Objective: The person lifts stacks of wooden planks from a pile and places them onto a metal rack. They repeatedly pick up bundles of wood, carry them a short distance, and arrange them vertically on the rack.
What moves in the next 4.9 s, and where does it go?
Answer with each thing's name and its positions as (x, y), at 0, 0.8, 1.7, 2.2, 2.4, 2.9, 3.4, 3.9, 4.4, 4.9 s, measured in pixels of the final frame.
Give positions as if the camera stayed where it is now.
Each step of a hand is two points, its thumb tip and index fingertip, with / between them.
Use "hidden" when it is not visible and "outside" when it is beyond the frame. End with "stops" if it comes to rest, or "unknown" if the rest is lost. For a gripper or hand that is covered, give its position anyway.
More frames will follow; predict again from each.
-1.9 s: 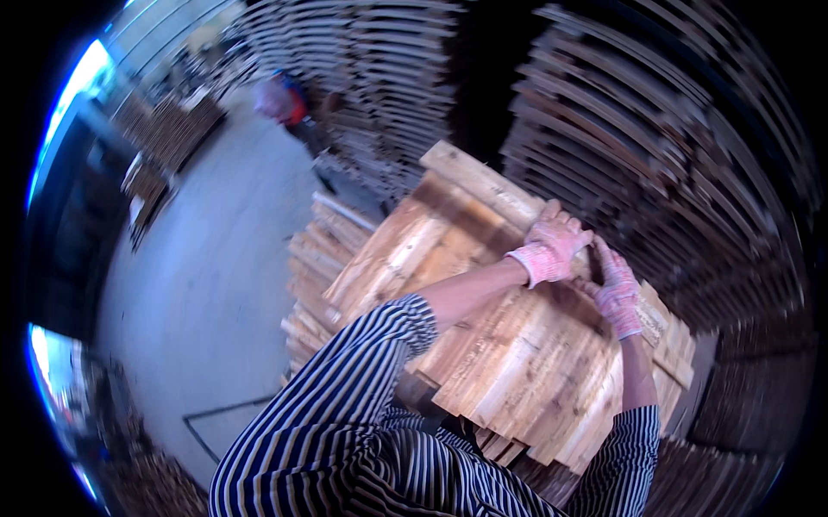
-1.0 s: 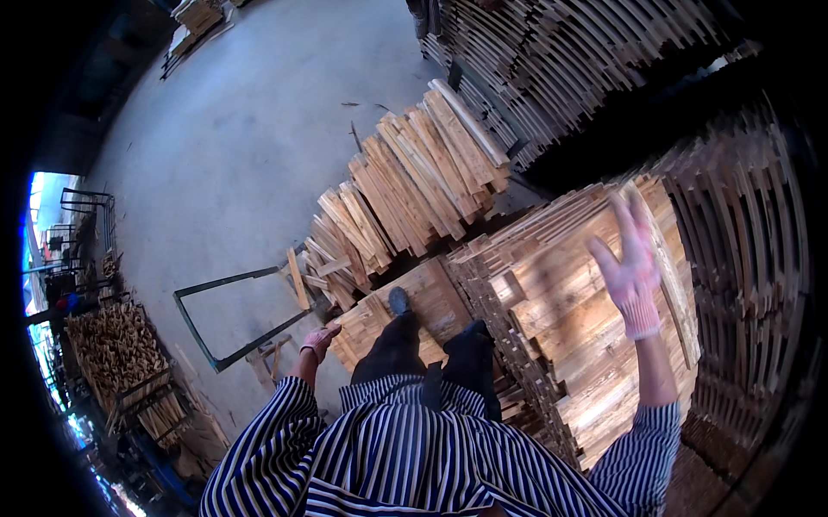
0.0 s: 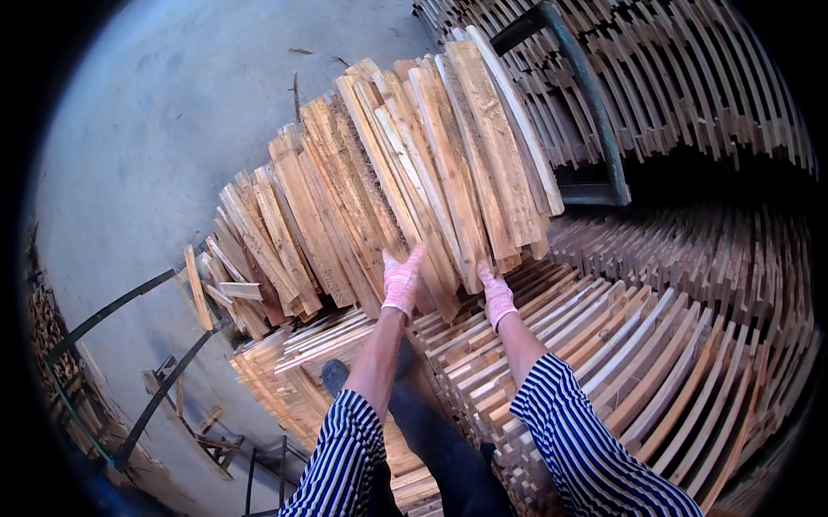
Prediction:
bundle of wide wooden planks: (420, 187) (426, 188) (396, 215) (682, 421) hidden hidden (737, 465) (639, 514) (643, 485) (669, 479)
left hand: (425, 246)/(387, 248) (413, 243)/(413, 243) (381, 227)/(399, 228) unknown
right hand: (484, 259)/(489, 266) (472, 260)/(473, 276) (444, 243)/(418, 257) unknown

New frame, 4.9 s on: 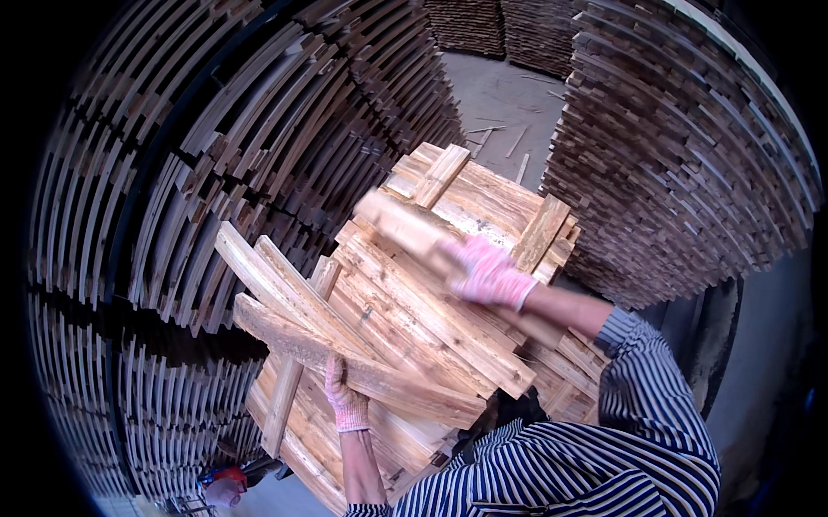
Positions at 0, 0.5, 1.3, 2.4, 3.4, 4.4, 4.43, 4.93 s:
bundle of wide wooden planks: (349, 343) (354, 326) (363, 330) (408, 280) hidden hidden hidden hidden
long narrow wooden plank: (288, 372) (288, 372) (288, 372) (288, 372) (288, 372) (305, 354) (305, 351) (299, 340)
flat pale wooden plank: hidden hidden hidden hidden (376, 303) (386, 417) stops
rounded pale wooden plank: hidden hidden hidden hidden (571, 313) (402, 291) (400, 284) (383, 246)
left hand: (334, 358)/(338, 346) (342, 329)/(348, 313) (343, 325)/(347, 313) (416, 293)/(427, 274) (383, 358)/(356, 310) (305, 389)/(276, 368) (304, 387)/(278, 365) (294, 378)/(277, 351)
right hand: (450, 272)/(444, 251) (420, 277)/(425, 244) (486, 207)/(479, 192) (506, 185)/(498, 158) (553, 320)/(587, 283) (460, 287)/(426, 249) (457, 274)/(420, 242) (423, 219)/(389, 211)

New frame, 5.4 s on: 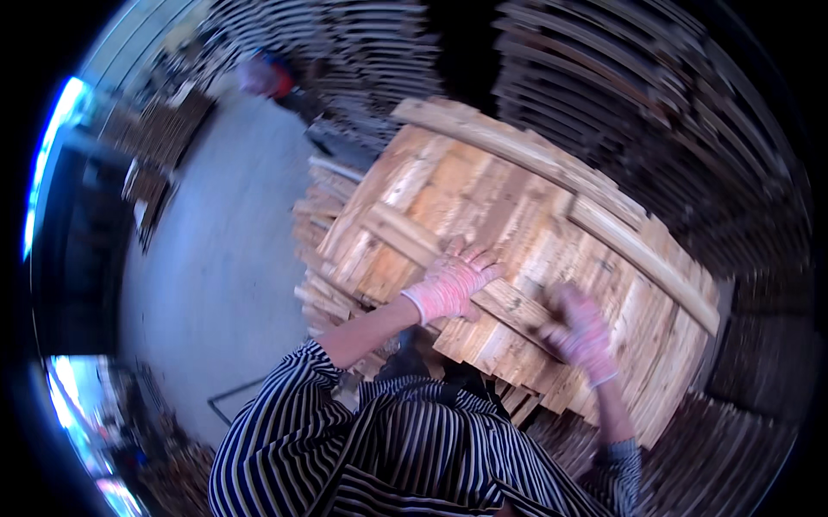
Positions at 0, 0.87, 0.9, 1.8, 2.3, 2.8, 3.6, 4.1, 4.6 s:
flat pale wooden plank: (466, 274) (349, 263) stops
bundle of narrow wooden planks: hidden hidden hidden (340, 192) (336, 188) (296, 243) (270, 238) (247, 79) (423, 69)
left hand: (482, 310)/(503, 261) (389, 337)/(358, 307) (384, 341)/(354, 312) (353, 371)/(348, 371) (366, 374)/(360, 373) (294, 291)/(308, 279) (272, 260)/(290, 254) (287, 183)/(281, 146) (378, 113)/(404, 103)
right hand: (550, 325)/(562, 285) (458, 330)/(458, 307) (447, 332)/(446, 312) (365, 230)/(370, 198) (374, 223)/(372, 195) (297, 251)/(306, 255) (288, 325)/(313, 281) (250, 227)/(304, 139) (442, 159)/(468, 110)

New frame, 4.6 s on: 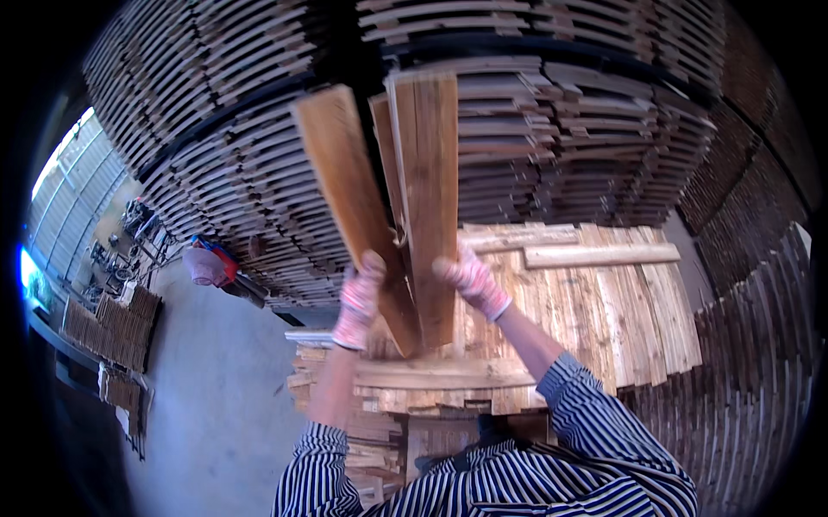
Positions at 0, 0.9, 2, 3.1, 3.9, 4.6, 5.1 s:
bundle of narrow wooden planks: (395, 213) (480, 294) (575, 288) (662, 317) (670, 303) (569, 332) hidden
narrow tan wooden plank: hidden (563, 267) (617, 359) (617, 359) (617, 359) hidden hidden
left hand: (376, 257)/(387, 244) (439, 254)/(466, 248) (560, 265)/(564, 268) (516, 391)/(520, 355) (517, 373)/(520, 345) (404, 489)/(391, 489) (409, 477)/(409, 478)
right hand: (443, 269)/(437, 230) (595, 307)/(592, 255) (563, 312)/(597, 274) (655, 331)/(678, 295) (665, 308)/(681, 274) (370, 468)/(369, 447) (367, 399)/(362, 380)

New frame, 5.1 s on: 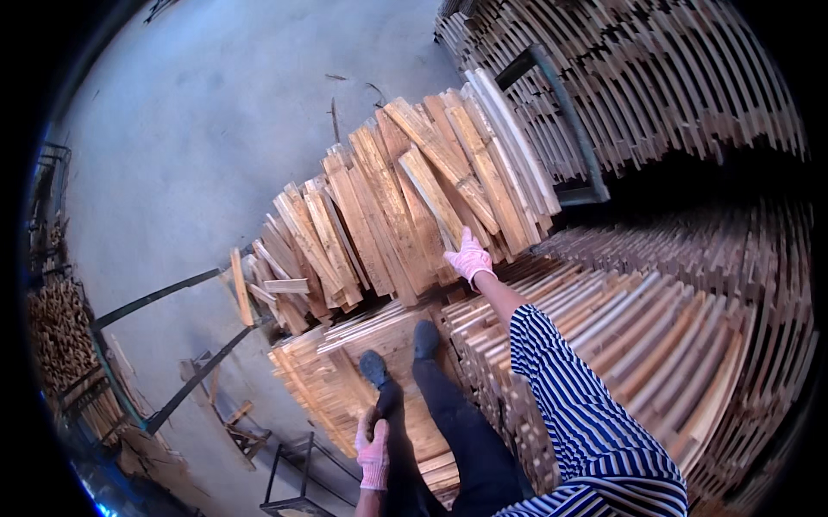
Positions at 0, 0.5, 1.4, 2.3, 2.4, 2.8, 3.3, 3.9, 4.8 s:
bundle of mixed wooden planks: (437, 196) (448, 205) (435, 173) (422, 200) (427, 199) (419, 203) (419, 209) (413, 224) (388, 349)
left hand: (380, 421)/(371, 408) (392, 387)/(390, 382) (422, 248)/(415, 243) (424, 231)/(412, 231) (432, 226)/(414, 230) (425, 230)/(404, 234) (421, 234)/(405, 237) (393, 247)/(407, 248) (402, 500)/(361, 442)
right hand: (444, 255)/(466, 227) (442, 228)/(467, 203) (433, 183)/(456, 162) (424, 221)/(451, 212) (431, 227)/(455, 208) (451, 225)/(485, 213) (450, 229)/(467, 215) (436, 228)/(432, 231) (431, 373)/(394, 370)

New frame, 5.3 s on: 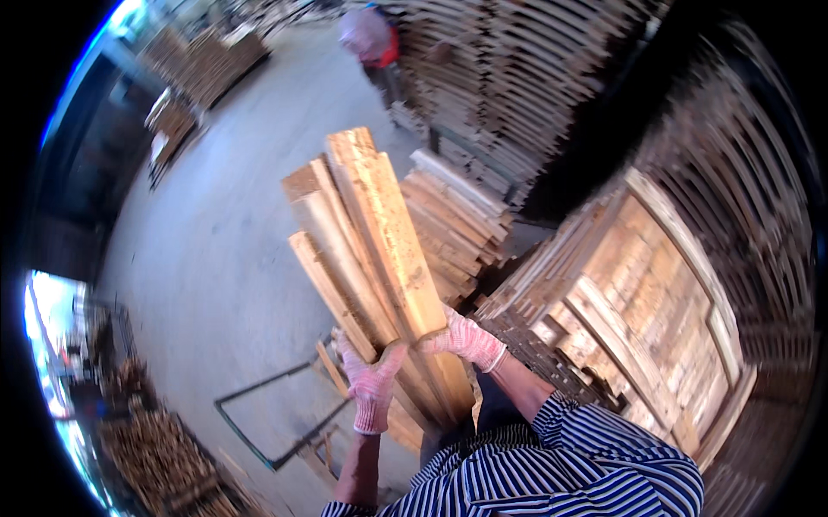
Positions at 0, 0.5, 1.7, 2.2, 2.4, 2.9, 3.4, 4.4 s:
bundle of mixed wooden planks: (378, 278) (616, 102) (694, 348) (671, 329) (665, 322) (628, 281) (617, 276) (625, 283)
left hand: (396, 344)/(353, 321) (538, 236)/(466, 163) (707, 301)/(700, 299) (663, 284)/(658, 225) (659, 310)/(665, 250) (616, 260)/(610, 212) (619, 250)/(616, 205) (608, 240)/(605, 196)
right hand: (419, 348)/(411, 300) (667, 297)/(679, 169) (721, 357)/(705, 353) (671, 345)/(701, 331) (676, 349)/(701, 332) (653, 286)/(662, 280) (690, 350)/(710, 340) (692, 330)/(707, 330)

